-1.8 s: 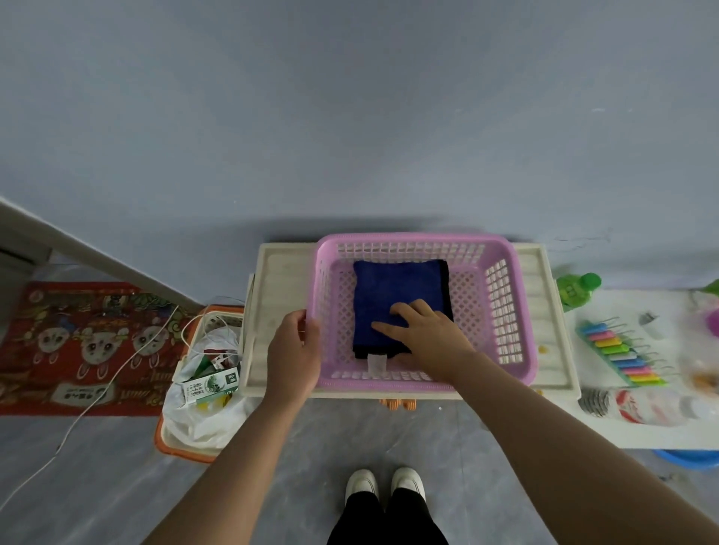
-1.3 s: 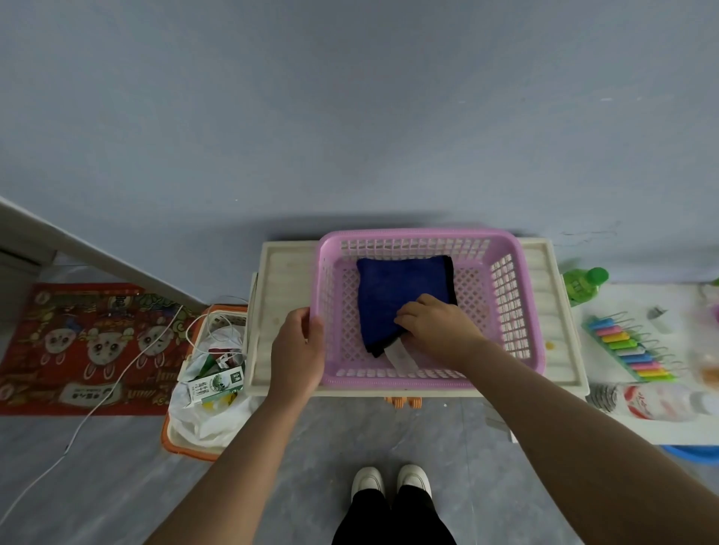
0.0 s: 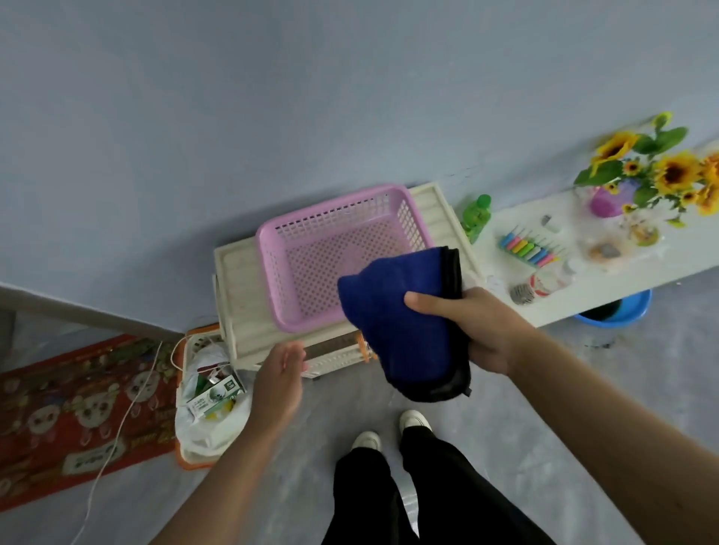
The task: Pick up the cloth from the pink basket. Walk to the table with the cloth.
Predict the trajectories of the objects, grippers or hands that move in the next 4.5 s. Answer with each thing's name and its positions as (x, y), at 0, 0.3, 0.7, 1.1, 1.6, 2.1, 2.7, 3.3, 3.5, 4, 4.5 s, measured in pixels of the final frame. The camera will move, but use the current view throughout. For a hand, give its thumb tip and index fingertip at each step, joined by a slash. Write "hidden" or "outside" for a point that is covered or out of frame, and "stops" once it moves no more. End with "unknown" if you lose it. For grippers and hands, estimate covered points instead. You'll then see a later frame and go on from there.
blue cloth with black trim: (411, 321) (451, 426) outside outside outside outside outside outside hidden hidden hidden
left hand: (296, 343)/(305, 348) (311, 401)/(313, 416) (345, 456)/(348, 485) (416, 499)/(406, 520) (513, 517)/(484, 517) outside outside outside outside unknown
right hand: (408, 307)/(401, 297) (458, 401)/(447, 420) outside outside outside outside outside outside unknown

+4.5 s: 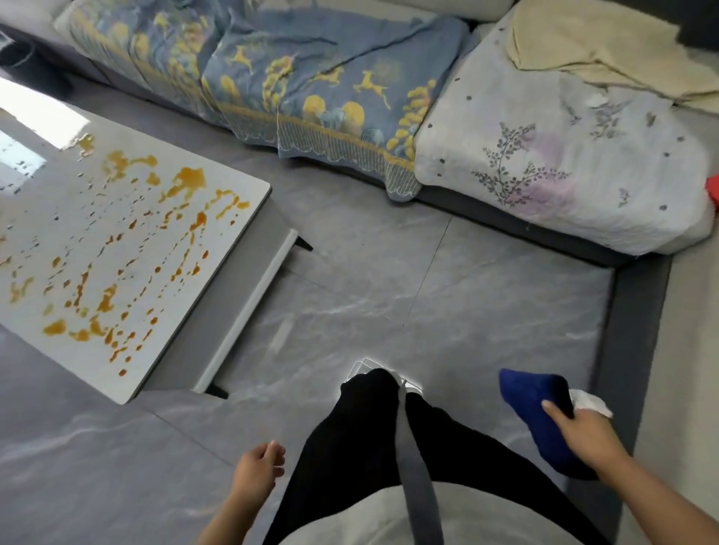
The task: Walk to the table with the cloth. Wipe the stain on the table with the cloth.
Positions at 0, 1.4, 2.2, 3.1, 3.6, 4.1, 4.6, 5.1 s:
blue cloth with black trim: (547, 418) (378, 76) (256, 28) (158, 114) (183, 145) (206, 174) (228, 202) (235, 198)
left hand: (277, 446)/(287, 462) (262, 196)/(273, 191) (227, 146)/(234, 139) (241, 226)/(243, 220) unknown
right hand: (548, 408)/(556, 417) (376, 74)/(385, 73) (254, 27)/(257, 24) (158, 116)/(153, 103) unknown

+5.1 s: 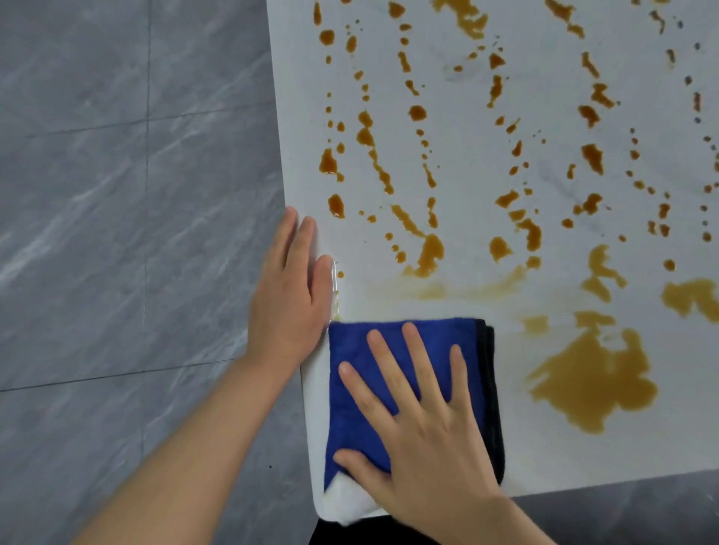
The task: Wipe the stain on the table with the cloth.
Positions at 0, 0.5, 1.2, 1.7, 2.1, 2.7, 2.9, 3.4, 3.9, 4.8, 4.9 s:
blue cloth with black trim: (413, 407) (409, 335) (428, 328) (479, 381) (595, 377) (642, 335) (644, 366) (683, 304) (604, 339) (543, 213) (558, 237)
left hand: (325, 255)/(306, 212) (323, 255)/(306, 213) (317, 251)/(305, 218) (345, 257)/(309, 216) stops
right hand: (341, 451)/(353, 363) (344, 354)/(361, 291) (364, 343)/(378, 285) (401, 398)/(416, 327) (508, 376)/(532, 320) (559, 329)/(589, 270) (552, 359)/(583, 302) (599, 297)/(626, 239) (523, 337)/(533, 282) (472, 213)/(495, 162) (482, 236)/(509, 188)

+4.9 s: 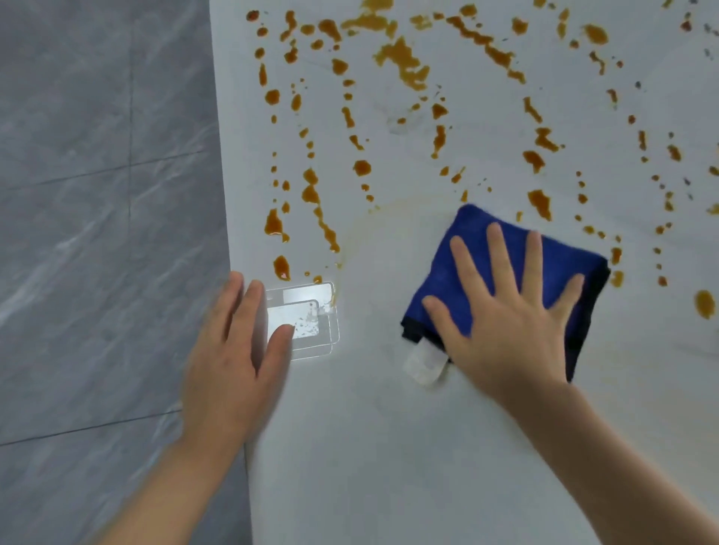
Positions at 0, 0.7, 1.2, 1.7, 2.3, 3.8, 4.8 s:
blue cloth with black trim: (506, 292) (367, 287) (337, 215) (318, 210) (341, 208) (499, 160) (543, 275)
left hand: (286, 328)/(255, 278) (283, 328)/(257, 282) (274, 323)/(254, 283) (276, 323)/(251, 285) (274, 315)/(255, 284) (281, 311)/(253, 283) (286, 315)/(255, 285)
right hand: (428, 295)/(457, 239) (300, 314)/(304, 250) (275, 234)/(277, 179) (256, 233)/(256, 175) (276, 225)/(286, 170) (435, 171)/(453, 120) (466, 289)/(481, 235)

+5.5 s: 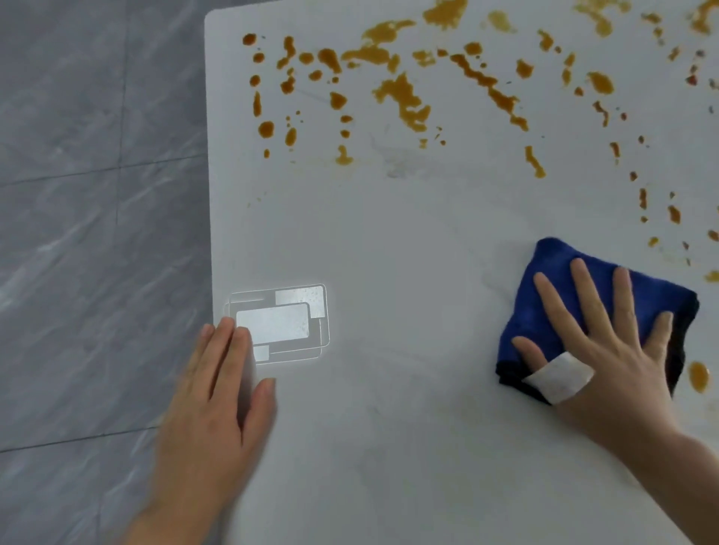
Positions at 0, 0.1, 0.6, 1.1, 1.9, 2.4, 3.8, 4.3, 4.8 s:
blue cloth with black trim: (597, 331) (594, 331) (581, 326) (449, 257) (322, 139) (307, 100) (293, 75) (368, 50) (399, 32)
left hand: (270, 373)/(240, 330) (272, 371)/(240, 330) (261, 228)/(228, 188) (276, 205)/(239, 170) (261, 209)/(244, 182) (263, 210)/(238, 183) (265, 185)/(248, 169) (267, 190)/(260, 176) (270, 191)/(255, 191)
right hand: (518, 340)/(540, 274) (511, 341)/(533, 280) (492, 322)/(514, 287) (379, 276)/(389, 239) (260, 165)/(260, 110) (247, 112)/(255, 65) (233, 93)/(245, 44) (308, 57)/(331, 11) (338, 30)/outside

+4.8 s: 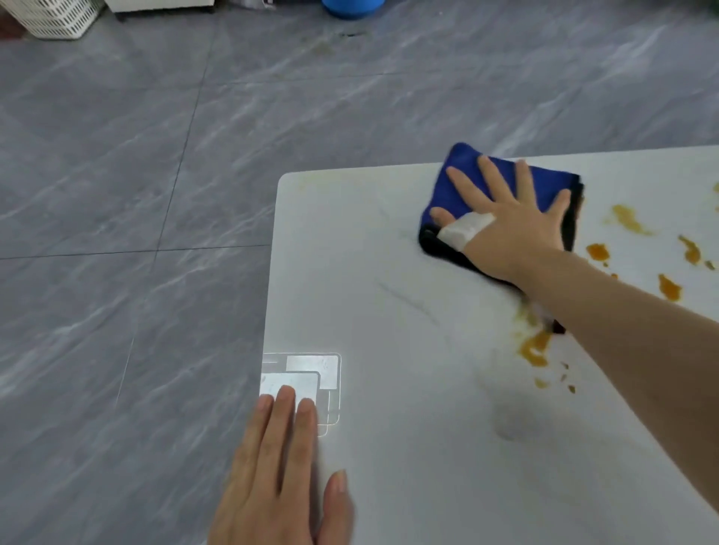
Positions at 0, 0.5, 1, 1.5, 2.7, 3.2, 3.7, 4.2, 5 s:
blue cloth with black trim: (502, 219) (470, 278) (492, 339) (497, 433) (603, 408) (572, 292) (556, 284) (550, 251) (590, 212)
left hand: (341, 457)/(311, 408) (339, 462)/(306, 405) (347, 461)/(307, 402) (341, 474)/(307, 401) (336, 472)/(297, 402) (336, 469)/(296, 404) (343, 468)/(303, 404) (357, 456)/(305, 396) (503, 393)/(468, 333)
right hand: (430, 212)/(453, 166) (400, 283)/(413, 223) (416, 353)/(421, 279) (411, 454)/(417, 377) (505, 415)/(521, 340) (495, 295)/(509, 230) (481, 289)/(492, 223) (475, 257)/(493, 197) (523, 203)/(538, 158)

